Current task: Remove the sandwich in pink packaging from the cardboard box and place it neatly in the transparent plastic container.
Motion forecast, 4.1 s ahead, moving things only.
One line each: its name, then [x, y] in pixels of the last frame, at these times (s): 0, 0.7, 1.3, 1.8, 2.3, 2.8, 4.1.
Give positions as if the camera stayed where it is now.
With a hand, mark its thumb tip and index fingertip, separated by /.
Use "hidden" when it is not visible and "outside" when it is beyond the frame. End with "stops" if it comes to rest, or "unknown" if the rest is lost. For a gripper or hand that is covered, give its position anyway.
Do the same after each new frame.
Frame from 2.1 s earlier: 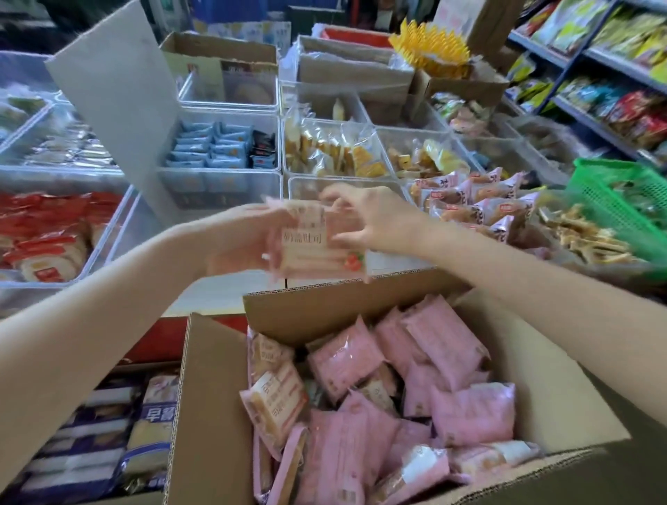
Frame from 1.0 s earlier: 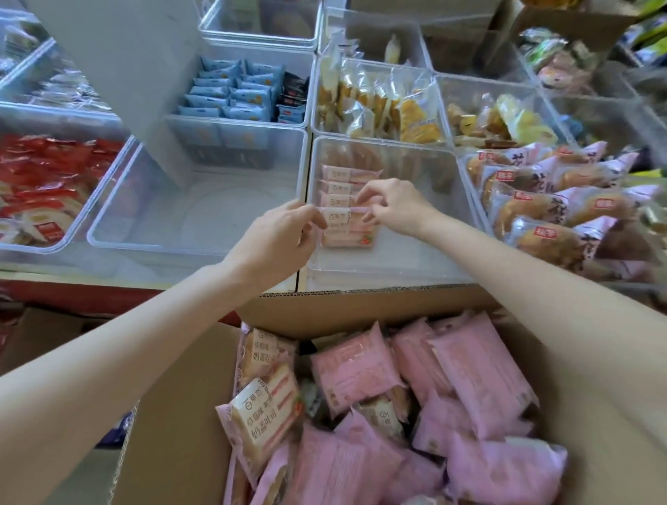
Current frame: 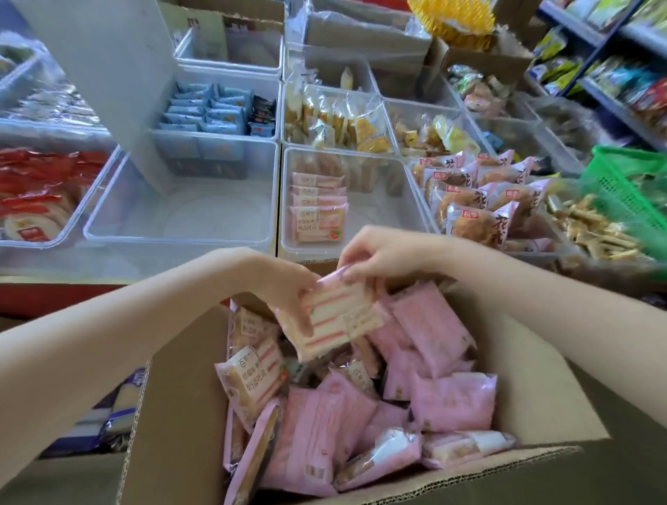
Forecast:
pink wrapped sandwich: [331, 314] [335, 203] [308, 158] [330, 228] [322, 231] stops
pink wrapped sandwich: [431, 326] [431, 326] [431, 326] [431, 326] [431, 326] [435, 324] [332, 170]
left hand: [312, 335]/[312, 309] [302, 203]/[310, 192] [301, 170]/[308, 171] [255, 221]/[271, 222] [264, 213]/[278, 207] [370, 262]/[390, 264] [292, 148]/[307, 141]
right hand: [342, 278]/[342, 283] [349, 200]/[343, 187] [337, 168]/[336, 176] [352, 211]/[340, 213] [342, 208]/[331, 204] [427, 277]/[437, 288] [360, 165]/[353, 165]

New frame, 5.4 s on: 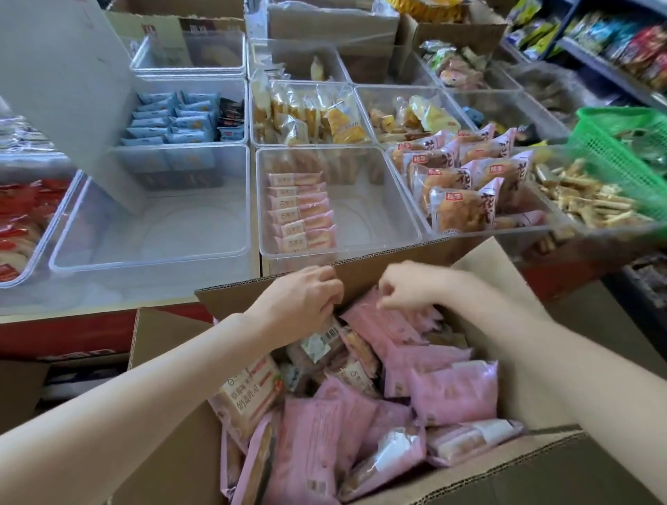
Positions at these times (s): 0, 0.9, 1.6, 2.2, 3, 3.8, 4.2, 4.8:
pink wrapped sandwich: [377, 323] [293, 172] [307, 197] [305, 246] [311, 248] stops
pink wrapped sandwich: [422, 315] [422, 315] [422, 315] [422, 315] [387, 310] [340, 187] [335, 167] [335, 166]
left hand: [330, 295]/[334, 302] [292, 165]/[293, 155] [244, 182]/[266, 167] [234, 223]/[250, 215] [357, 264]/[368, 267] [327, 193]/[332, 178] [321, 145]/[339, 140] [296, 217]/[300, 201]
right hand: [380, 302]/[392, 308] [311, 188]/[316, 173] [328, 191]/[322, 181] [318, 236]/[319, 233] [397, 296]/[398, 295] [384, 136]/[357, 118] [343, 139]/[338, 128] [348, 154]/[345, 156]

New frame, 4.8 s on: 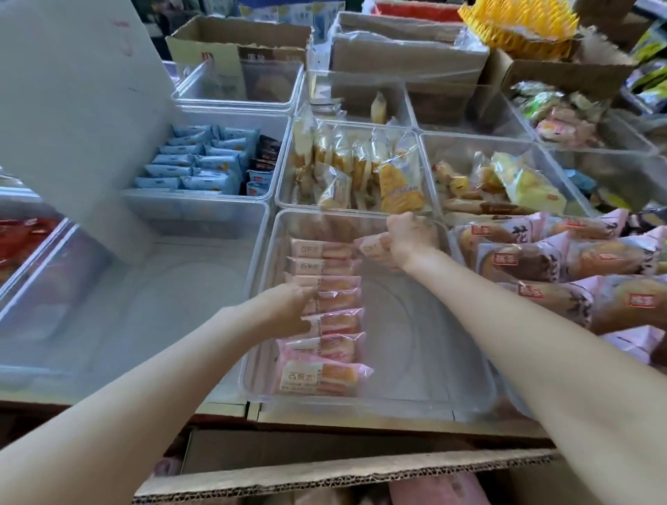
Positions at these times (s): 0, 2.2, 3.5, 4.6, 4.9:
pink wrapped sandwich: [377, 248] hidden [380, 264] stops
pink wrapped sandwich: [438, 489] [510, 474] [361, 273] [381, 284] [386, 340]
left hand: [309, 318]/[320, 291] [483, 476]/[480, 438] [350, 298]/[355, 288] [316, 312]/[332, 303] [393, 372]/[414, 381]
right hand: [398, 233]/[394, 233] [469, 420]/[445, 426] [413, 223]/[399, 195] [377, 269]/[368, 265] [429, 376]/[421, 392]

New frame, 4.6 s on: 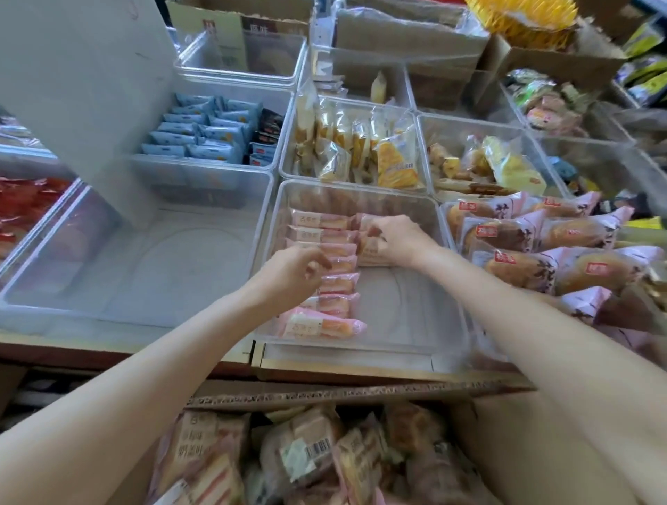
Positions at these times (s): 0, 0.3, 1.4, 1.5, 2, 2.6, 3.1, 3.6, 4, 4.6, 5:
pink wrapped sandwich: outside outside [399, 389] [408, 332] [395, 257] [370, 226] [370, 264] [403, 262] [382, 265] [388, 267] [388, 267]
left hand: [319, 269]/[333, 263] [387, 310]/[403, 320] [376, 380]/[403, 322] [392, 322]/[424, 291] [317, 264]/[357, 238] [362, 265]/[355, 260] [363, 248]/[368, 230] [321, 306]/[322, 298] [316, 309]/[324, 297] [420, 502]/[414, 497] [363, 472]/[372, 485]
right hand: [373, 236]/[365, 233] [417, 313]/[409, 327] [433, 322]/[415, 358] [447, 318]/[419, 294] [432, 279]/[416, 262] [396, 234]/[392, 232] [380, 241]/[363, 223] [405, 243]/[397, 237] [383, 247]/[378, 238] [465, 475]/[462, 482] outside

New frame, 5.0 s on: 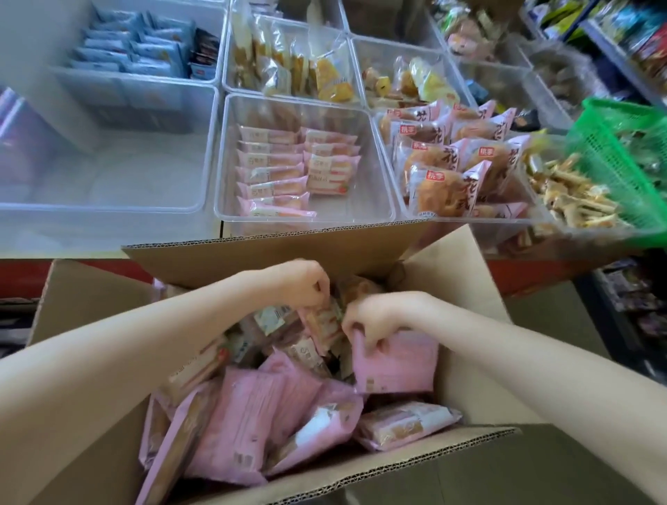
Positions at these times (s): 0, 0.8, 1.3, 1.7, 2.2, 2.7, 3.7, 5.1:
pink wrapped sandwich: [395, 361] [317, 132] [331, 101] [332, 168] [328, 184] [334, 177] stops
pink wrapped sandwich: [316, 432] [316, 432] [316, 432] [316, 432] [316, 432] [316, 432] [301, 137] [335, 32]
left hand: [318, 295]/[326, 306] [291, 104]/[307, 96] [318, 73]/[322, 60] [299, 207]/[294, 193] [277, 201]/[279, 196] [337, 261]/[333, 274] [291, 207]/[306, 191] [322, 90]/[329, 93]
right hand: [367, 349]/[357, 344] [389, 120]/[389, 115] [356, 100]/[344, 98] [344, 152]/[334, 150] [341, 169]/[334, 159] [339, 222]/[343, 236] [343, 78]/[343, 65] [344, 65]/[351, 58]

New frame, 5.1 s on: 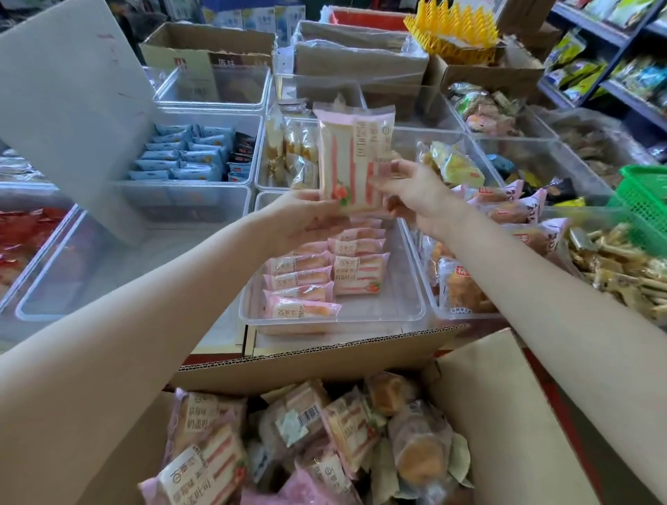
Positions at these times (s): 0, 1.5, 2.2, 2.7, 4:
pink wrapped sandwich: [354, 156] [358, 287] stops
pink wrapped sandwich: outside outside [284, 466] [361, 302] [365, 301]
left hand: [343, 208]/[350, 207] [286, 468]/[310, 469] [280, 389]/[306, 394] [322, 262]/[341, 242] [277, 295]/[279, 303]
right hand: [364, 182]/[371, 176] [340, 453]/[330, 449] [314, 456]/[281, 361] [367, 287]/[359, 271] [356, 274]/[352, 275]

